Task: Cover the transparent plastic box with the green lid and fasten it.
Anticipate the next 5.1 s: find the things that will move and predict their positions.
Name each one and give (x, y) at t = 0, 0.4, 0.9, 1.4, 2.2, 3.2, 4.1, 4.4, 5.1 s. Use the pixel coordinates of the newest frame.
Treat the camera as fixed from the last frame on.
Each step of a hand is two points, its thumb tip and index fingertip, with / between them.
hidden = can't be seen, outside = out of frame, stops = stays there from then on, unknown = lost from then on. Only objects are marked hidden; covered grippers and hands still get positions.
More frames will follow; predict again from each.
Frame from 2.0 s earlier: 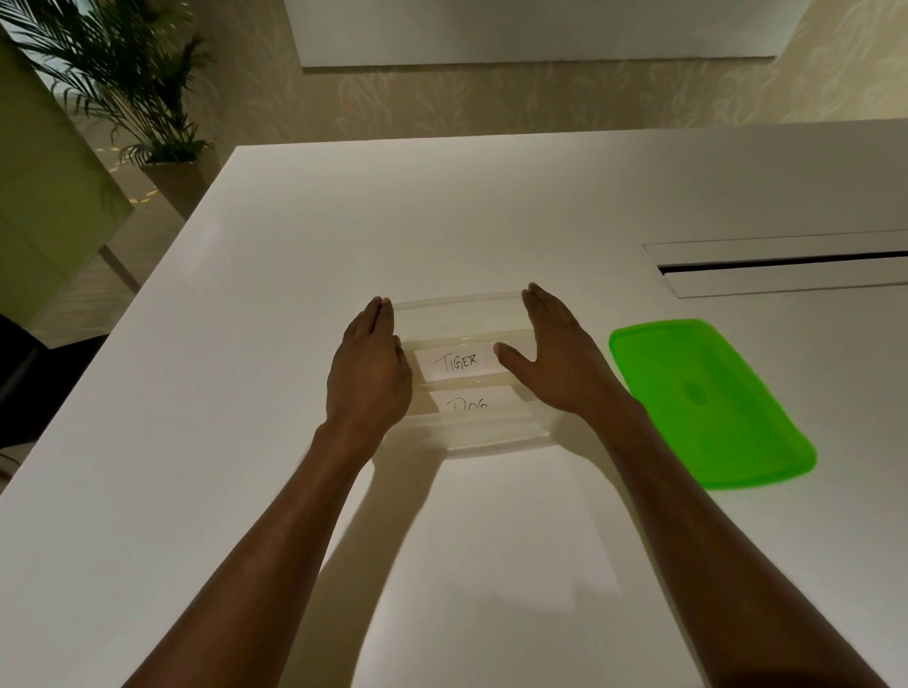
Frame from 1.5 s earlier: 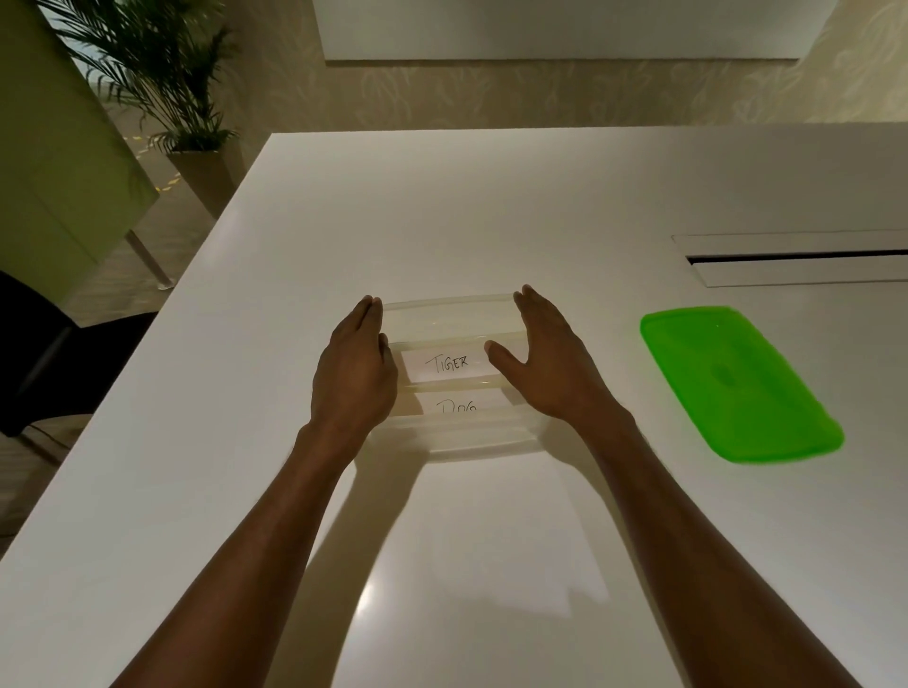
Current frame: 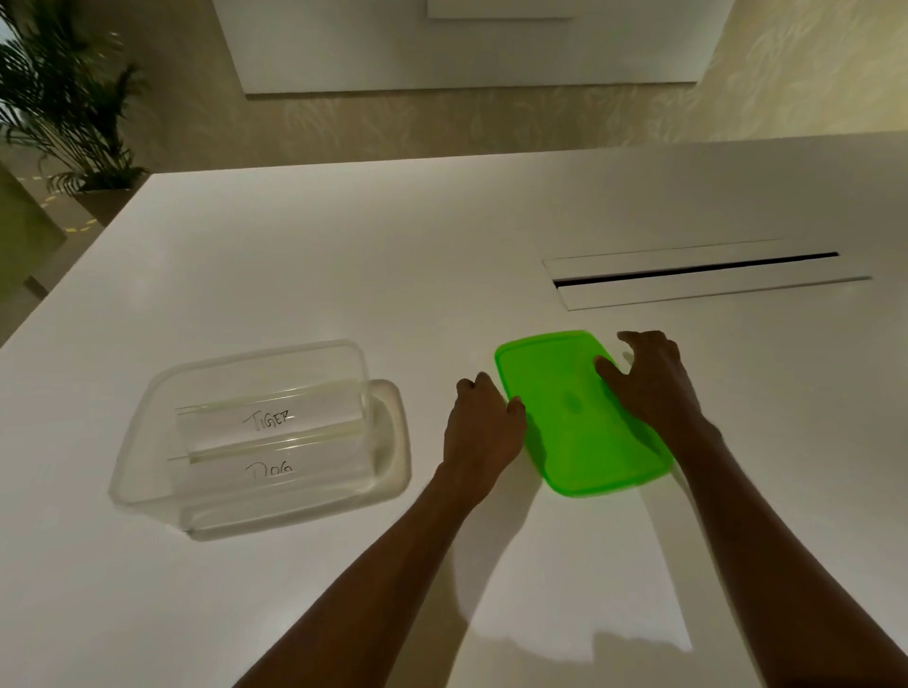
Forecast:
green plastic lid: (580, 411) (576, 413) (552, 381) (408, 301) (166, 385) (249, 411) (267, 417) stops
transparent plastic box: (255, 437) (255, 437) (255, 437) (255, 437) (255, 437) (255, 437) (274, 455) stops
left hand: (515, 398)/(491, 395) (519, 391)/(500, 398) (479, 378)/(476, 386) (322, 284)/(328, 305) (129, 325)/(138, 332) (164, 363)/(157, 372) (168, 382)/(172, 376) (166, 379)/(173, 378) (161, 381)/(173, 363)
right hand: (599, 363)/(622, 339) (607, 376)/(612, 369) (579, 333)/(581, 306) (468, 274)/(466, 207) (202, 438)/(174, 386) (352, 330)/(344, 328) (348, 335)/(356, 352) (351, 337)/(354, 350) (355, 340)/(360, 354)

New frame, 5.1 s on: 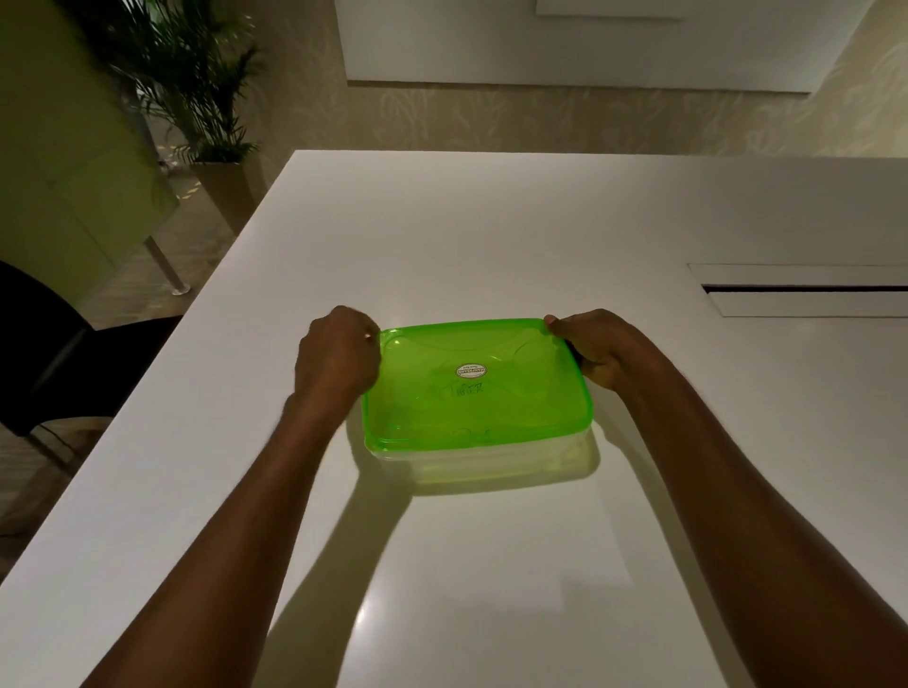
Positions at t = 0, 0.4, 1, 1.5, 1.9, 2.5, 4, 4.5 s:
left hand: (380, 337)/(384, 322) (485, 346)/(469, 316) (484, 346)/(470, 313) (485, 345)/(471, 311) (477, 343)/(471, 311) (410, 366)/(402, 330) (380, 404)/(361, 455) (433, 352)/(410, 320)
right hand: (542, 320)/(543, 334) (556, 319)/(556, 356) (575, 350)/(565, 402) (572, 360)/(579, 367) (513, 365)/(504, 326) (441, 364)/(438, 325) (439, 367)/(439, 328) (451, 365)/(447, 333)

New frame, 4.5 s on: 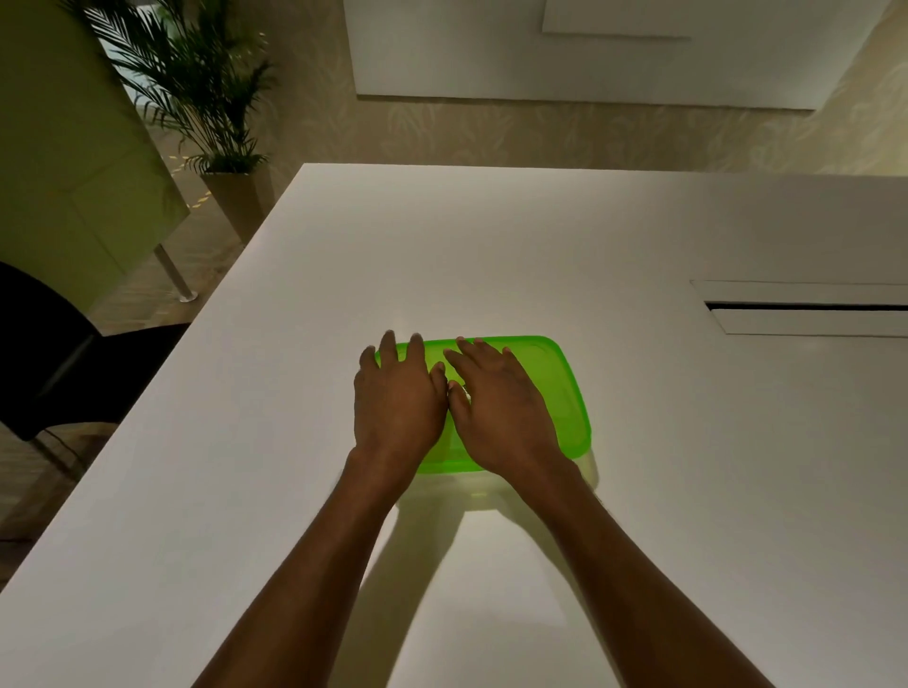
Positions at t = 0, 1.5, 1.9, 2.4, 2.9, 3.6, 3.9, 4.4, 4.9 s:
green plastic lid: (478, 403) (510, 412) (510, 411) (511, 406) (511, 406) (511, 406) stops
transparent plastic box: (480, 434) (512, 442) stops
left hand: (434, 366)/(412, 334) (465, 328)/(435, 330) (461, 325)/(432, 335) (456, 296)/(428, 324) (439, 376)/(397, 381) (398, 383)/(412, 446) (394, 391)/(407, 429) (501, 388)/(479, 335) (501, 408)/(500, 362)
right hand: (452, 380)/(449, 348) (526, 310)/(542, 346) (528, 310)/(556, 341) (547, 296)/(566, 329) (580, 380)/(616, 389) (626, 380)/(602, 434) (624, 388)/(609, 430) (532, 387)/(557, 346) (522, 411)/(518, 369)

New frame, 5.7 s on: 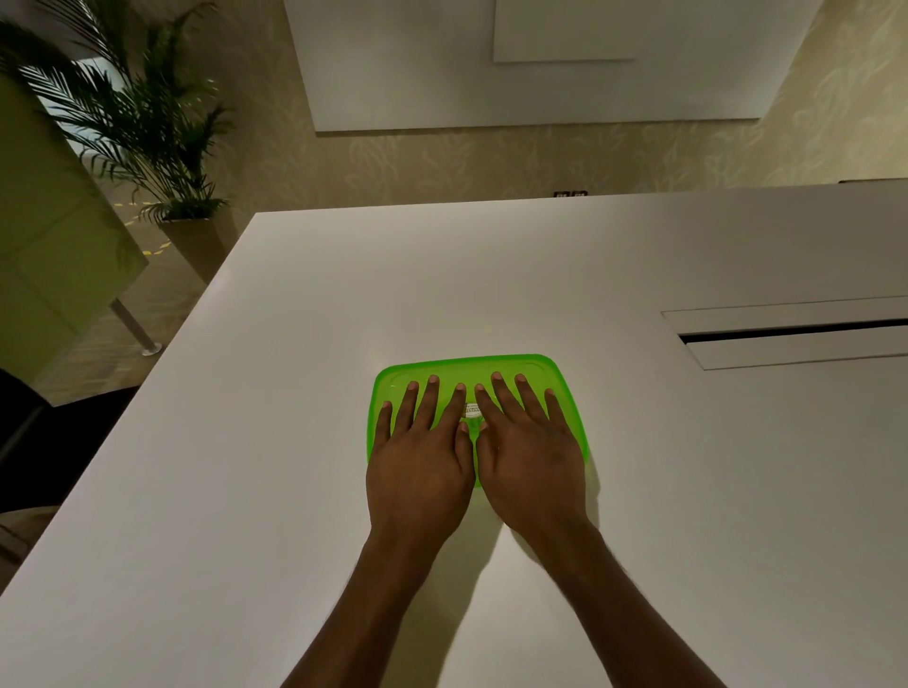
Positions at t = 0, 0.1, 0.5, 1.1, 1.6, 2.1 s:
green plastic lid: (477, 421) (475, 401) (471, 356) (469, 340) stops
transparent plastic box: (478, 450) (477, 428) (473, 382) (470, 366) (470, 370) (472, 380)
left hand: (458, 422)/(458, 382) (458, 405)/(458, 368) (456, 357)/(457, 330) (450, 351)/(441, 356) (444, 372)/(434, 377) (430, 439)/(417, 389)
right hand: (484, 423)/(479, 382) (484, 405)/(479, 368) (480, 359)/(477, 332) (486, 349)/(489, 337) (488, 383)/(493, 359) (494, 435)/(505, 381)

